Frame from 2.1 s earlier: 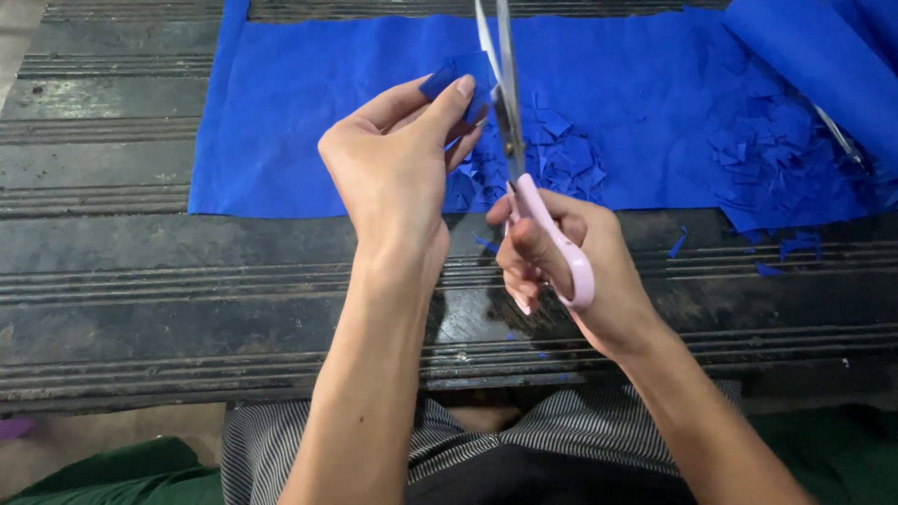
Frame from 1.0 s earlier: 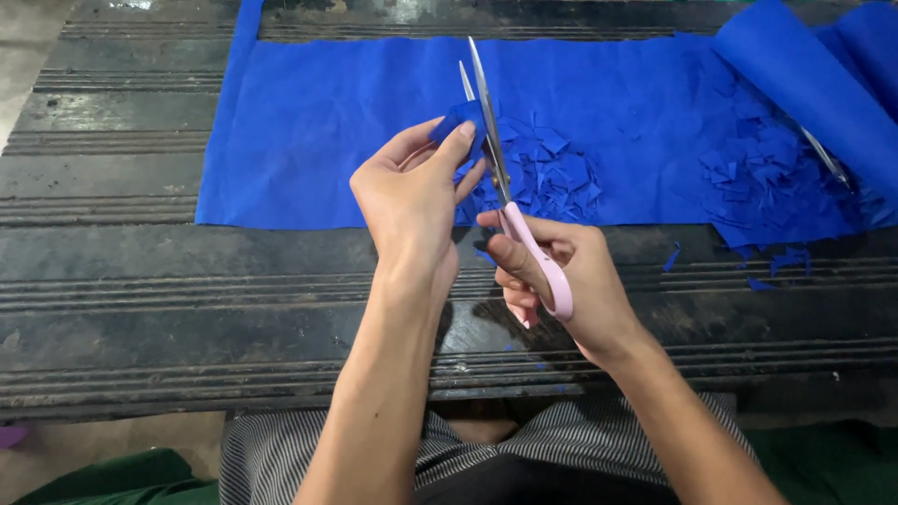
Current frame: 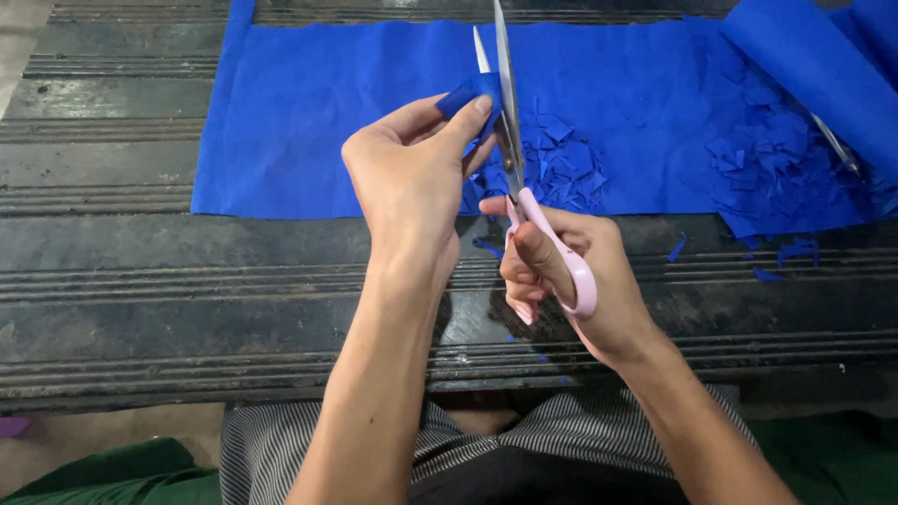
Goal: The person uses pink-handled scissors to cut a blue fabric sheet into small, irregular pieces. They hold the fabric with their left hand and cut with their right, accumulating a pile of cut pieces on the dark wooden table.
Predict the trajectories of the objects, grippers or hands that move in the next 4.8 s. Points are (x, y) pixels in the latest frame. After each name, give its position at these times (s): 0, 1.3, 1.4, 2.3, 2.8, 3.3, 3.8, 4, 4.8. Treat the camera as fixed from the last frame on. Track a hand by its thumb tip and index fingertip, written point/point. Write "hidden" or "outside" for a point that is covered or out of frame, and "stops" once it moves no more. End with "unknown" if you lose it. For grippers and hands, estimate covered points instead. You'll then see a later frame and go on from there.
left hand: (489, 100)/(475, 102) (498, 99)/(486, 112) (498, 99)/(489, 107) (477, 104)/(453, 114) (470, 104)/(470, 104) (478, 94)/(446, 93) (479, 96)/(452, 95) (481, 98)/(451, 95) (483, 101)/(461, 106)
right hand: (516, 228)/(482, 210) (529, 229)/(494, 225) (526, 231)/(495, 227) (510, 233)/(496, 233) (518, 236)/(484, 225) (524, 248)/(478, 227) (523, 250)/(478, 229) (521, 251)/(480, 230) (515, 246)/(490, 240)

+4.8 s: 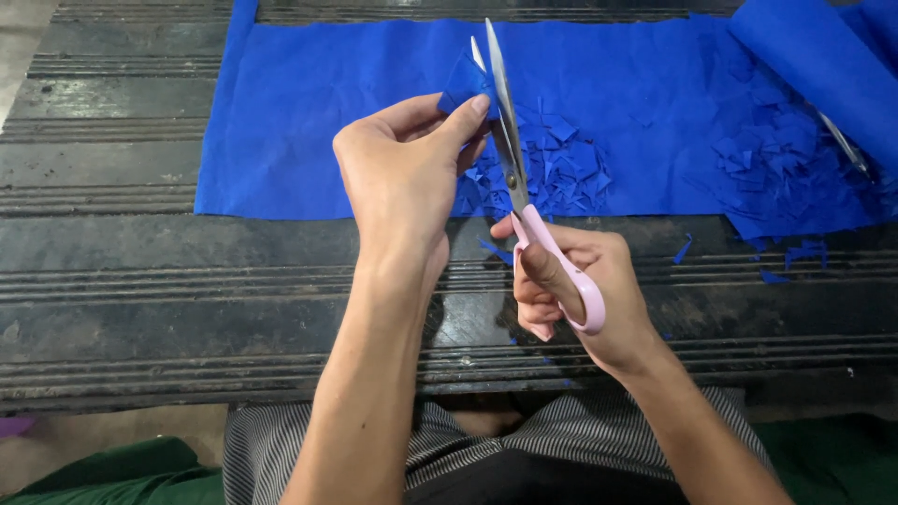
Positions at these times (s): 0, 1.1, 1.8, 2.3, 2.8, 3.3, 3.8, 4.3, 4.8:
pink-handled scissors: (516, 189) (529, 183) (525, 184) (527, 183) (526, 184) (526, 184) (549, 174) (522, 189) (506, 200)
small blue fabric piece: (469, 87) (468, 90) (488, 92) (490, 93) (487, 92) (484, 93) (480, 93) (462, 95) (485, 94)
left hand: (486, 99)/(464, 104) (475, 99)/(479, 113) (499, 95)/(504, 121) (498, 98)/(504, 124) (495, 96)/(500, 131) (493, 98)/(501, 124) (484, 98)/(486, 138) (461, 113)/(446, 93) (477, 108)/(471, 101)
right hand: (518, 247)/(493, 240) (535, 244)/(494, 228) (536, 244)/(487, 226) (534, 243)/(495, 230) (521, 242)/(499, 237) (516, 244)/(499, 237) (541, 229)/(512, 214) (521, 237)/(485, 231) (508, 261)/(476, 237)

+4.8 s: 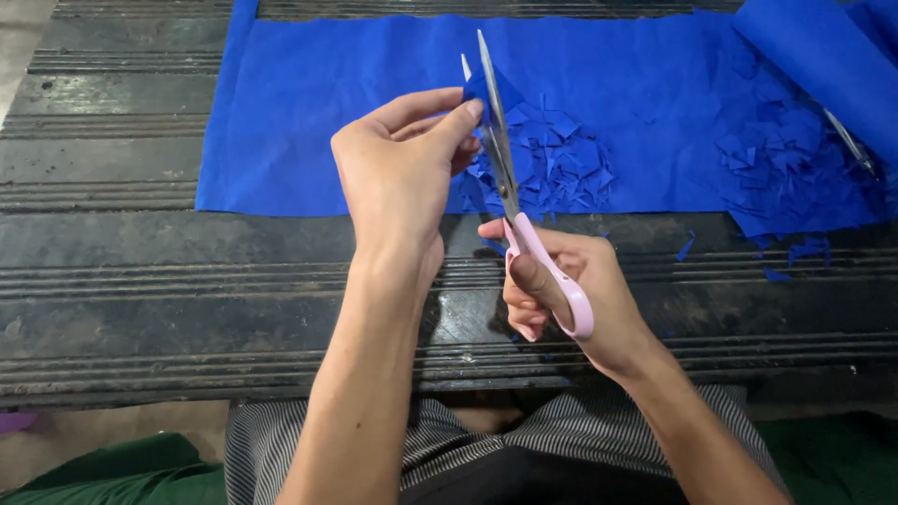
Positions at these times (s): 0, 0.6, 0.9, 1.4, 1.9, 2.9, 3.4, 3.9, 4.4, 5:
pink-handled scissors: (508, 198) (517, 193) (518, 193) (520, 192) (521, 189) (518, 195) (519, 192) (518, 193) (545, 162) (588, 75)
small blue fabric piece: (487, 91) (485, 93) (488, 94) (488, 91) (491, 93) (491, 102) (490, 100) (488, 102) (488, 91) (527, 111)
left hand: (479, 105)/(473, 98) (490, 106)/(477, 105) (493, 109)/(480, 105) (496, 107)/(481, 103) (507, 111)/(486, 101) (491, 106)/(480, 101) (491, 106)/(480, 101) (490, 108)/(480, 102) (469, 105)/(470, 95) (508, 112)/(506, 105)
right hand: (510, 258)/(478, 235) (528, 250)/(483, 234) (528, 247)/(486, 232) (529, 245)/(493, 242) (522, 246)/(493, 238) (530, 249)/(487, 236) (531, 245)/(490, 238) (523, 250)/(493, 247) (509, 227)/(505, 189) (517, 134)/(545, 90)

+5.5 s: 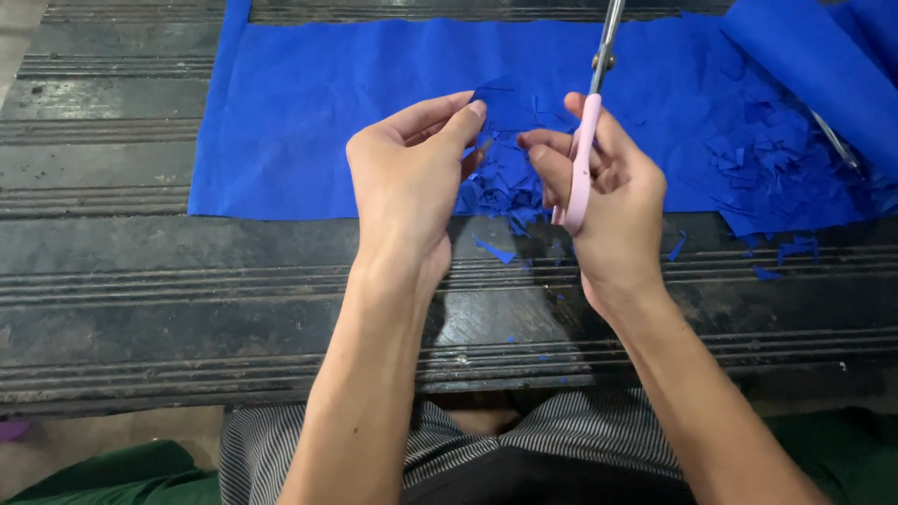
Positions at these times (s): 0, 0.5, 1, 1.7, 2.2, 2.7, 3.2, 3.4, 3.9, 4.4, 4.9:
pink-handled scissors: (598, 81) (615, 79) (619, 82) (529, 191) (525, 196) (527, 197) (528, 196) (529, 198) (531, 198) (548, 184) (527, 198)
small blue fabric piece: (498, 105) (519, 122) (520, 134) (483, 100) (494, 110) (497, 112) (498, 110) (499, 109) (500, 108) (473, 117) (474, 105)
left hand: (479, 104)/(481, 96) (520, 132)/(507, 116) (512, 136)/(512, 129) (484, 104)/(481, 109) (502, 118)/(489, 118) (505, 119)/(492, 119) (506, 118)/(496, 119) (509, 115)/(494, 119) (507, 114)/(495, 120) (481, 121)/(461, 114) (490, 111)/(454, 101)
right hand: (534, 147)/(565, 100) (542, 129)/(570, 97) (545, 141)/(579, 102) (538, 249)/(496, 226) (535, 249)/(490, 233) (543, 255)/(488, 234) (540, 257)/(494, 240) (536, 259)/(497, 243) (528, 256)/(502, 245) (540, 236)/(512, 227) (532, 257)/(492, 231)

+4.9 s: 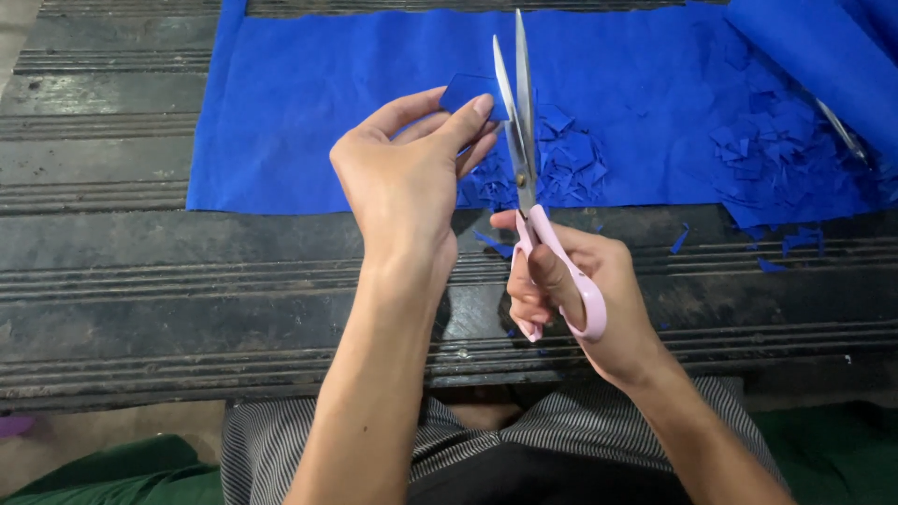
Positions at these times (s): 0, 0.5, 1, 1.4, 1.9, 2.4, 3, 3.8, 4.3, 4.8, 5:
pink-handled scissors: (526, 189) (521, 194) (523, 192) (523, 192) (523, 195) (547, 180) (558, 175) (538, 143) (536, 135) (523, 137) (522, 139)
left hand: (488, 101)/(452, 92) (485, 96)/(450, 95) (492, 93)/(456, 95) (490, 97)/(454, 98) (491, 100)/(452, 98) (490, 102)/(452, 100) (473, 144)/(486, 153) (479, 181)/(481, 176) (488, 170)/(488, 160) (495, 165)/(495, 154) (496, 168)/(493, 158)
right hand: (531, 249)/(491, 224) (526, 258)/(485, 226) (520, 258)/(489, 227) (523, 256)/(495, 241) (523, 260)/(498, 247) (535, 230)/(514, 226) (513, 244)/(541, 196) (528, 230)/(558, 159) (527, 220)/(562, 143) (520, 220)/(551, 142) (519, 224)/(548, 148)

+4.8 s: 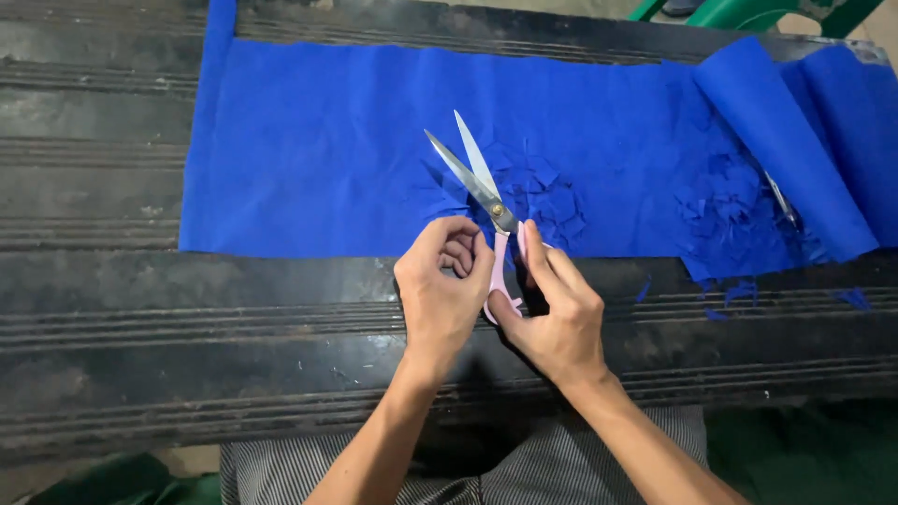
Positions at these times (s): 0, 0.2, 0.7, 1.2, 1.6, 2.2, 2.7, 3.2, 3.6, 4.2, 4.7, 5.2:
pink-handled scissors: (501, 216) (500, 218) (493, 222) (507, 215) (495, 219) (522, 206) (538, 198) (539, 197) (542, 196) (452, 212) (383, 229) (384, 233)
pile of blue fabric scraps: (522, 196) (522, 196) (522, 196) (522, 196) (522, 196) (522, 196) (522, 196) (522, 196) (522, 196) (522, 196) (528, 224) (571, 227)
left hand: (477, 238)/(478, 230) (478, 240)/(476, 233) (466, 235)/(468, 234) (445, 244)/(445, 225) (445, 251)/(450, 250) (475, 225)/(469, 218) (522, 260)/(528, 215) (525, 251)/(519, 198) (522, 241)/(515, 181) (465, 191)/(469, 188) (387, 202)/(381, 218) (386, 208)/(378, 221)
right hand: (498, 282)/(523, 224) (497, 286)/(521, 229) (496, 285)/(517, 236) (507, 280)/(528, 233) (507, 287)/(520, 241) (525, 272)/(543, 233) (534, 266)/(559, 223) (532, 265)/(558, 222) (533, 265)/(560, 221) (474, 287)/(480, 255) (424, 232)/(417, 196) (525, 205)/(514, 186)

